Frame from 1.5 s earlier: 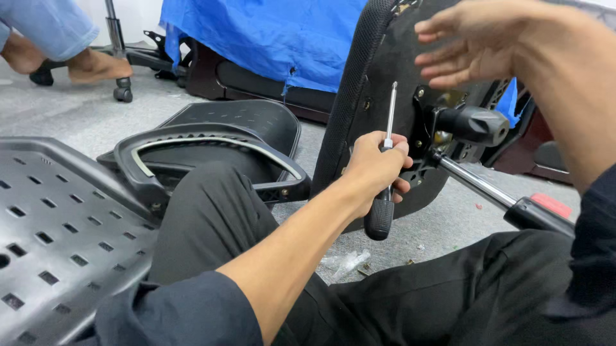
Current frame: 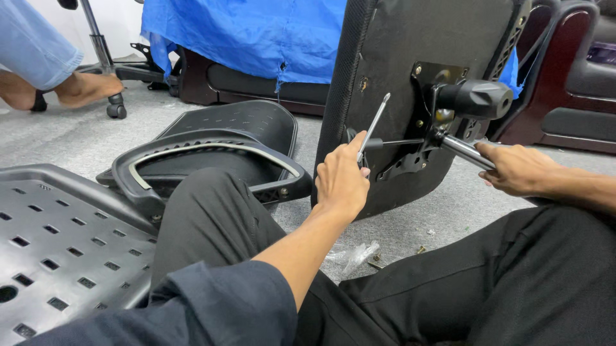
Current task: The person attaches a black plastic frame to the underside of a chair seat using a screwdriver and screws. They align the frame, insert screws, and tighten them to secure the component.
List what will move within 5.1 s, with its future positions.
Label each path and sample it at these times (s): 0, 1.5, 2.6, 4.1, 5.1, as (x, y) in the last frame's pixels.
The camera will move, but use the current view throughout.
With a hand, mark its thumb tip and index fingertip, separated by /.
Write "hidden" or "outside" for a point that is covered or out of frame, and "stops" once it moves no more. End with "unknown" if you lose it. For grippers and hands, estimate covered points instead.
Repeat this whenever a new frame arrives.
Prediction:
black-handled screwdriver: (361, 154) (353, 158) (337, 185) (394, 247) (395, 251)
black plastic armrest frame: (212, 161) (212, 161) (212, 161) (218, 166) (229, 157)
black chair seat with gas lift: (419, 101) (406, 104) (406, 116) (414, 133) (414, 133)
left hand: (361, 171)/(362, 130) (361, 171)/(364, 140) (349, 156)/(357, 175) (272, 227)/(278, 205) (288, 200)/(287, 167)
right hand: (478, 173)/(479, 154) (450, 159)/(467, 165) (436, 180)/(451, 161) (375, 284)/(376, 278) (375, 287)/(377, 279)

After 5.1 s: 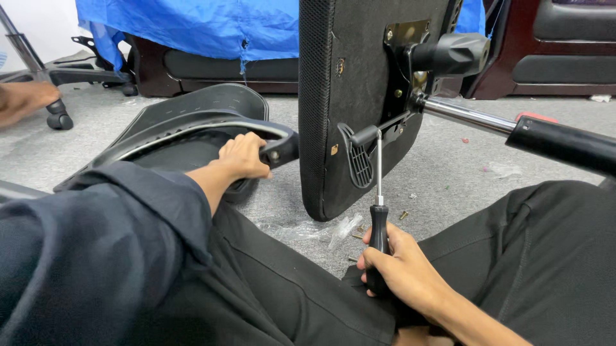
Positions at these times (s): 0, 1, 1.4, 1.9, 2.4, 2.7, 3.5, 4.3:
black-handled screwdriver: (379, 211) (382, 209) (383, 209) (390, 205) (410, 201) (419, 192) (428, 117) (435, 44)
black plastic armrest frame: (197, 139) (260, 69) (281, 104) (294, 105) (293, 98) (292, 99) (302, 97) (313, 73)
left hand: (268, 178)/(262, 144) outside outside/(290, 23) outside/(314, 34) outside/(335, 14) outside/(330, 26) outside/(298, 1) outside
right hand: (363, 250)/(364, 242) (366, 248)/(367, 240) (365, 246)/(366, 238) (367, 244)/(369, 235) (385, 238)/(388, 230) (381, 220)/(391, 227) (378, 150)/(397, 162) (374, 78)/(389, 74)

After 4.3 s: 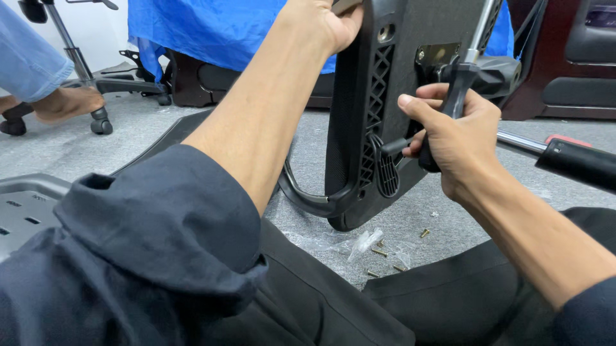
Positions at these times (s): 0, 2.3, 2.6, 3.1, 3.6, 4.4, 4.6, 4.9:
black-handled screwdriver: (466, 69) (430, 39) (436, 34) (434, 57) (429, 63) (429, 35) (421, 37) (421, 42)
black plastic armrest frame: (342, 91) (344, 66) (345, 59) (334, 80) (332, 81) (337, 83) (337, 81) (330, 81)
right hand: (404, 100)/(419, 96) (387, 59)/(392, 62) (394, 49)/(403, 52) (394, 65)/(395, 68) (386, 70)/(388, 75) (377, 67)/(395, 59) (375, 78)/(397, 77) (375, 77)/(396, 81)

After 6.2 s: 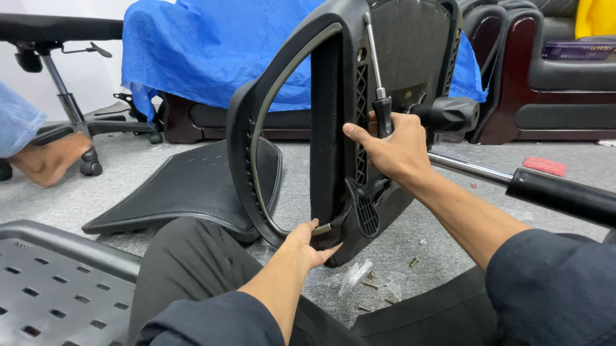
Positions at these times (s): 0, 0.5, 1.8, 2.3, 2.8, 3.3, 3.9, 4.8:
black-handled screwdriver: (382, 102) (411, 75) (379, 86) (380, 87) (380, 100) (384, 98) (382, 114) (382, 116)
black plastic armrest frame: (303, 130) (320, 109) (301, 123) (305, 123) (307, 131) (309, 128) (302, 122) (299, 127)
left hand: (316, 217)/(322, 226) (310, 191)/(306, 209) (347, 70)/(320, 69) (366, 78)/(343, 71) unknown
right hand: (347, 127)/(369, 137) (366, 97)/(383, 106) (343, 103)/(360, 111) (341, 108)/(357, 115) (341, 107)/(352, 112) (347, 115)/(355, 111) (348, 137)/(361, 136) (345, 141)/(363, 135)

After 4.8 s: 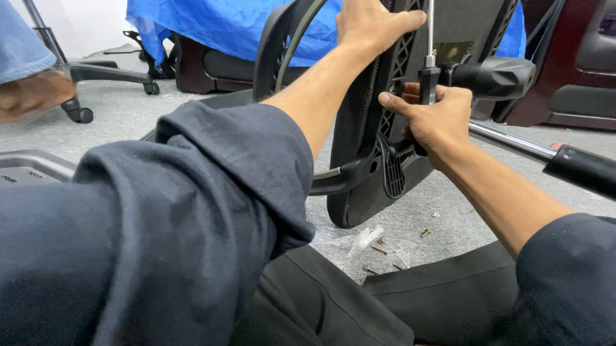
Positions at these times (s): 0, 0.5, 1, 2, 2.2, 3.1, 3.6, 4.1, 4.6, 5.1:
black-handled screwdriver: (429, 73) (426, 73) (432, 74) (543, 199) (524, 206) (453, 239) (461, 241) (465, 237) (456, 234) (456, 234)
left hand: (418, 19)/(387, 9) (412, 43)/outside (404, 44)/(373, 2) (405, 48)/outside (404, 50)/outside (407, 48)/(370, 5) (404, 47)/outside (402, 48)/outside (400, 48)/(365, 3) (404, 48)/(377, 27)
right hand: (384, 99)/(403, 95) (379, 100)/(396, 95) (380, 99)/(396, 96) (450, 193)/(452, 201) (439, 207)/(438, 214) (408, 233)/(415, 235) (403, 239)/(417, 238) (397, 245)/(415, 241) (393, 253)/(406, 238) (386, 262)/(383, 253)

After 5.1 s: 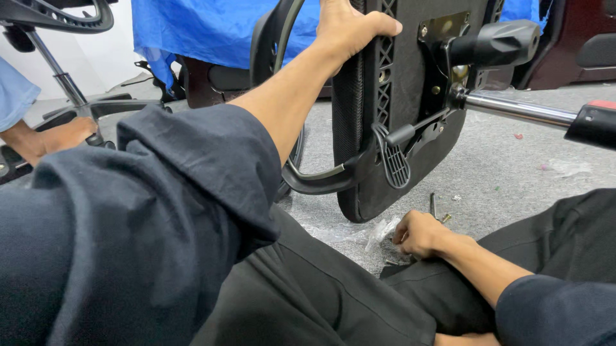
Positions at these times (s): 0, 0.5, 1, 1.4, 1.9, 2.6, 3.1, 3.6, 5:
black plastic armrest frame: (324, 77) (323, 77) (325, 68) (320, 61) (319, 64) (327, 66) (327, 73) (330, 73) (319, 75)
small metal screw: (388, 255) (382, 243) (376, 231) (420, 161) (411, 27) (397, 31) (391, 36) hidden hidden
left hand: (393, 29)/(364, 11) (390, 29)/outside (393, 31)/outside (391, 33)/outside (389, 32)/outside (386, 22)/outside (390, 18)/outside (393, 18)/outside (389, 20)/outside
right hand: (403, 250)/(400, 241) (388, 270)/(383, 264) (373, 221)/(375, 231) (413, 137)/(398, 152) (415, 3)/outside (400, 16)/outside (402, 26)/(396, 6) unknown

